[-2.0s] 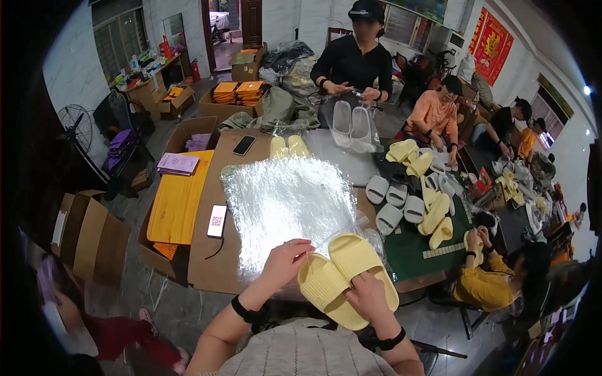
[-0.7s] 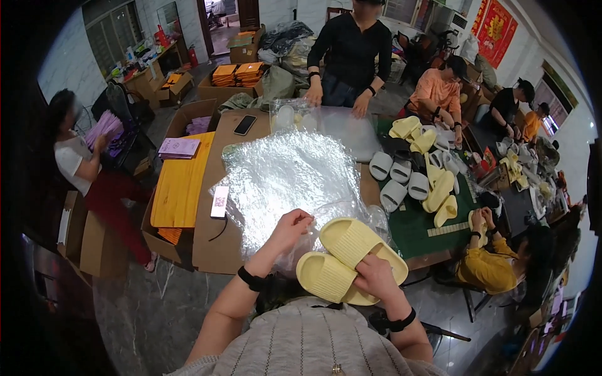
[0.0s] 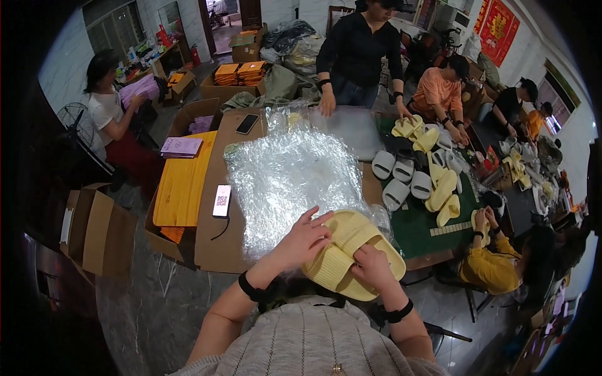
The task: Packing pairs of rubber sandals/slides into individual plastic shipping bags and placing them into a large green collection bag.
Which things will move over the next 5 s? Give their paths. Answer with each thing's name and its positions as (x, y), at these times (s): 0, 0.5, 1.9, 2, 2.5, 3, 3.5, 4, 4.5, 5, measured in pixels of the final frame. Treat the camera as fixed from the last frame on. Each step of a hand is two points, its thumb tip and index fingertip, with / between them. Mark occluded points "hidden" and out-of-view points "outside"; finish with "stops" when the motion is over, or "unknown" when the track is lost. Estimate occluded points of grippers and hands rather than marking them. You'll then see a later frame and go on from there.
pair of yellow slides: (354, 254) (344, 249) (309, 203) (309, 203) (308, 195) (392, 223) (362, 221) (371, 220) stops
pair of yellow slides: hidden hidden hidden hidden (431, 233) (431, 233) (431, 233) (426, 232) (409, 245) (407, 248)
clear plastic bag: (329, 212) (338, 215) (311, 218) (311, 219) (312, 209) (389, 235) (364, 233) (371, 236) stops
left hand: (327, 241)/(326, 238) (334, 236)/(338, 233) (291, 234)/(279, 210) (285, 228)/(270, 207) (289, 234)/(275, 211) (292, 244)/(278, 218) (287, 247)/(275, 220) (288, 246)/(275, 220) (298, 246)/(281, 219) (298, 240)/(297, 227)
right hand: (351, 266)/(355, 257) (342, 254)/(350, 249) (354, 293)/(349, 287) (364, 290)/(360, 290) (299, 190)/(309, 191) (388, 223)/(392, 227) (357, 231)/(357, 223) (426, 243)/(431, 235) (414, 247)/(416, 244) (421, 242)/(412, 236)

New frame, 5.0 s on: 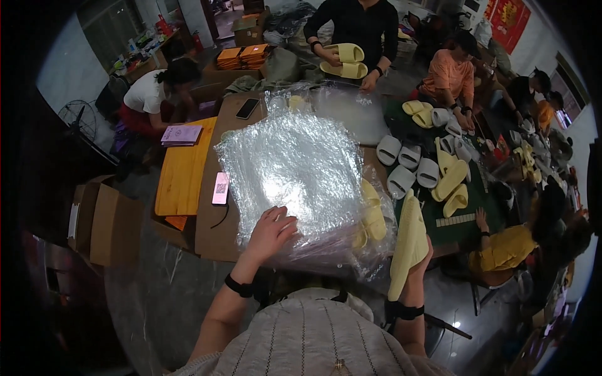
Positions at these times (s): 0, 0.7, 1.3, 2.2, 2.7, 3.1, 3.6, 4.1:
pair of yellow slides: (409, 243) (338, 254) (331, 238) (321, 193) (322, 189) (353, 194) (371, 201) (382, 200)
clear plastic bag: (303, 211) (316, 203) (314, 204) (322, 209) (322, 204) (354, 208) (373, 217) (387, 216)
left hand: (294, 231)/(294, 217) (307, 222)/(314, 204) (304, 229)/(312, 210) (290, 228)/(283, 200) (281, 209)/(271, 193) (283, 218)/(270, 198) (286, 226)/(270, 201) (277, 229)/(260, 204)
right hand: (425, 237)/(416, 229) (352, 257)/(358, 249) (338, 242)/(342, 231) (326, 269)/(325, 250) (322, 185)/(334, 182) (357, 193)/(364, 193) (370, 209)/(377, 202) (402, 193)/(403, 192)

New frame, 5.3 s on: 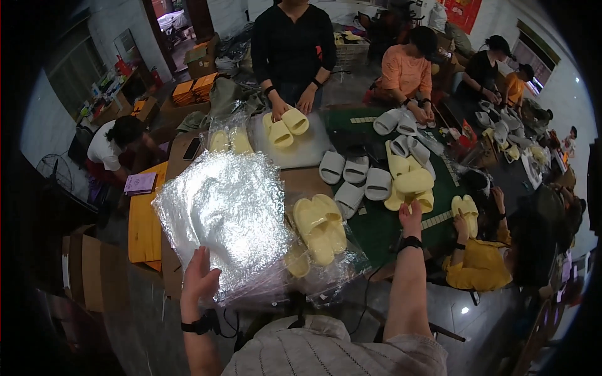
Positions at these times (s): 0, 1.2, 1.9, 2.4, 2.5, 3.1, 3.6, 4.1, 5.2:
pair of yellow slides: (413, 187) (410, 186) (318, 193) (194, 230) (206, 228) (199, 236) (216, 221) (237, 232) (303, 276)
left hand: (217, 272)/(202, 248) (211, 273)/(197, 251) (224, 269)/(212, 248) (232, 267)/(217, 246) (233, 268)/(219, 248) (233, 267)/(220, 248) (237, 266)/(224, 249) (229, 264)/(218, 244) (233, 268)/(231, 258)
right hand: (416, 199)/(411, 200) (409, 186)/(408, 189) (410, 224)/(389, 207) (252, 243)/(233, 247) (258, 238)/(238, 240) (228, 248)/(239, 240) (215, 219)/(219, 205) (239, 229)/(252, 222) (319, 277)/(323, 275)

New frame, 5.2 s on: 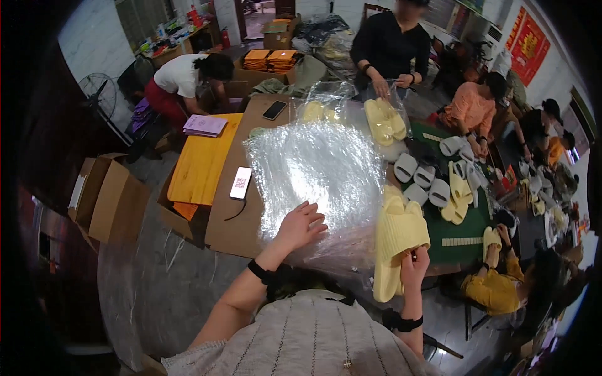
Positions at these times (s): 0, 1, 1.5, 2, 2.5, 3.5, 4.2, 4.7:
pair of yellow slides: (399, 243) (381, 255) (353, 267) (364, 239) (351, 205) (359, 189) (350, 191) (419, 242)
clear plastic bag: (320, 197) (328, 205) (341, 208) (356, 214) (356, 214) (356, 204) (347, 205) (415, 252)
left hand: (324, 226)/(321, 217) (325, 214)/(330, 210) (324, 207)/(329, 203) (335, 231)/(345, 218) (363, 266)/(376, 251) (310, 228)/(301, 206) (304, 230)/(300, 206) (305, 234)/(296, 208)
right hand: (405, 250)/(408, 249) (389, 269)/(392, 263) (357, 276)/(363, 270) (367, 246)/(375, 249) (353, 219)/(358, 219) (388, 221)/(386, 207) (347, 189)/(354, 190) (419, 240)/(422, 245)

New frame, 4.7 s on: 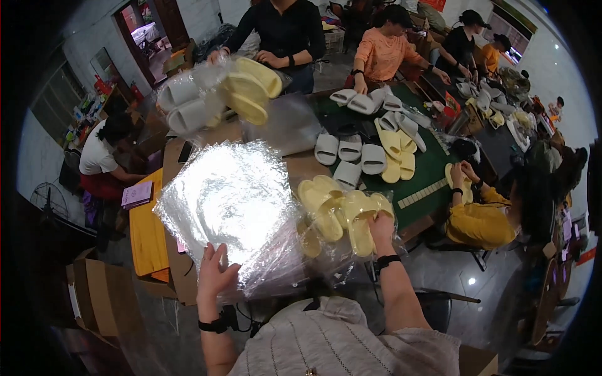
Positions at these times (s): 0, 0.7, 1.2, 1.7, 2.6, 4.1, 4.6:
pair of grey slides: (360, 167) (361, 168) (365, 159) (344, 137) (250, 229) (347, 234) (335, 243)
clear plastic bag: (369, 231) (382, 230) stops
left hand: (238, 267)/(222, 246) (239, 268)/(220, 249) (240, 267)/(223, 247) (244, 263)/(226, 244) (253, 258)/(238, 238) (257, 260)/(252, 246) (242, 246)/(244, 238)
right hand: (370, 216)/(377, 218) (355, 176)/(354, 164) (370, 148)/(368, 144) (386, 123)/(386, 110) (249, 196)/(252, 187) (349, 240)/(352, 234) (337, 254)/(339, 245)

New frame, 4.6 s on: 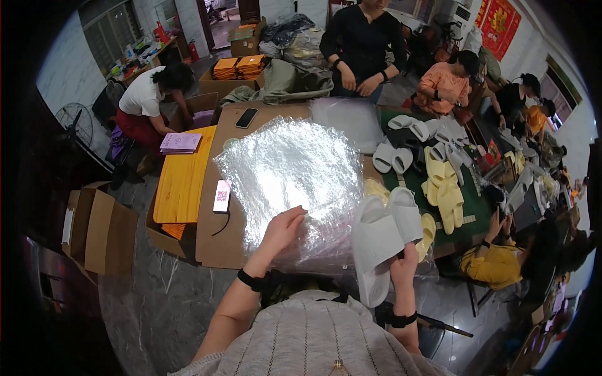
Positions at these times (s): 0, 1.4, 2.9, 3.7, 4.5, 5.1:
pair of grey slides: (386, 240) (332, 212) (380, 213) (393, 217) stops
pair of yellow slides: (450, 205) (450, 205) (450, 205) (447, 199) (448, 180) (276, 214)
clear plastic bag: (306, 202) (328, 210) (376, 223) (393, 231) stops
left hand: (303, 219)/(305, 212) (332, 255)/(347, 245) (282, 228)/(270, 210) (270, 230)/(259, 211) (297, 238)/(278, 214) (275, 220)/(284, 212)
right hand: (392, 247)/(396, 239) (340, 225)/(348, 221) (386, 211)/(388, 211) (439, 205)/(442, 208) (461, 183)/(450, 172) (269, 207)/(270, 210)

